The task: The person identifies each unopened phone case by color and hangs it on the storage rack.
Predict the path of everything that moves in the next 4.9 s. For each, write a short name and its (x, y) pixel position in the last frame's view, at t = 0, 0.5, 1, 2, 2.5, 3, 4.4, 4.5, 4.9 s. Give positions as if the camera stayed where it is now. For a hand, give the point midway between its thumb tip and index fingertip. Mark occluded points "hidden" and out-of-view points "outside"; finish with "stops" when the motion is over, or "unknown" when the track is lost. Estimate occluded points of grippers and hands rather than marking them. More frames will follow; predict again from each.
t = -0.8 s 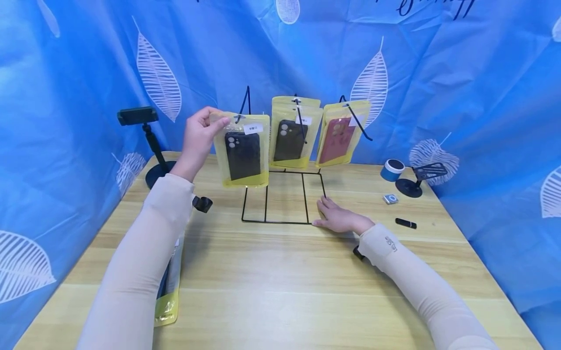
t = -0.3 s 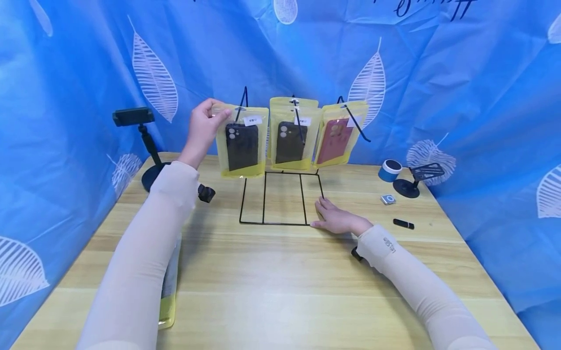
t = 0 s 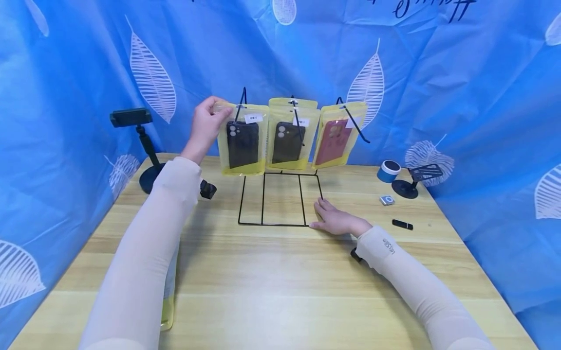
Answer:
dark navy phone case in yellow pouch: (170, 284) (170, 284) (170, 284) (170, 284) (170, 284) hidden (236, 176) (238, 171) (237, 163)
left hand: (229, 104) (228, 101) (208, 114) (160, 234) unknown

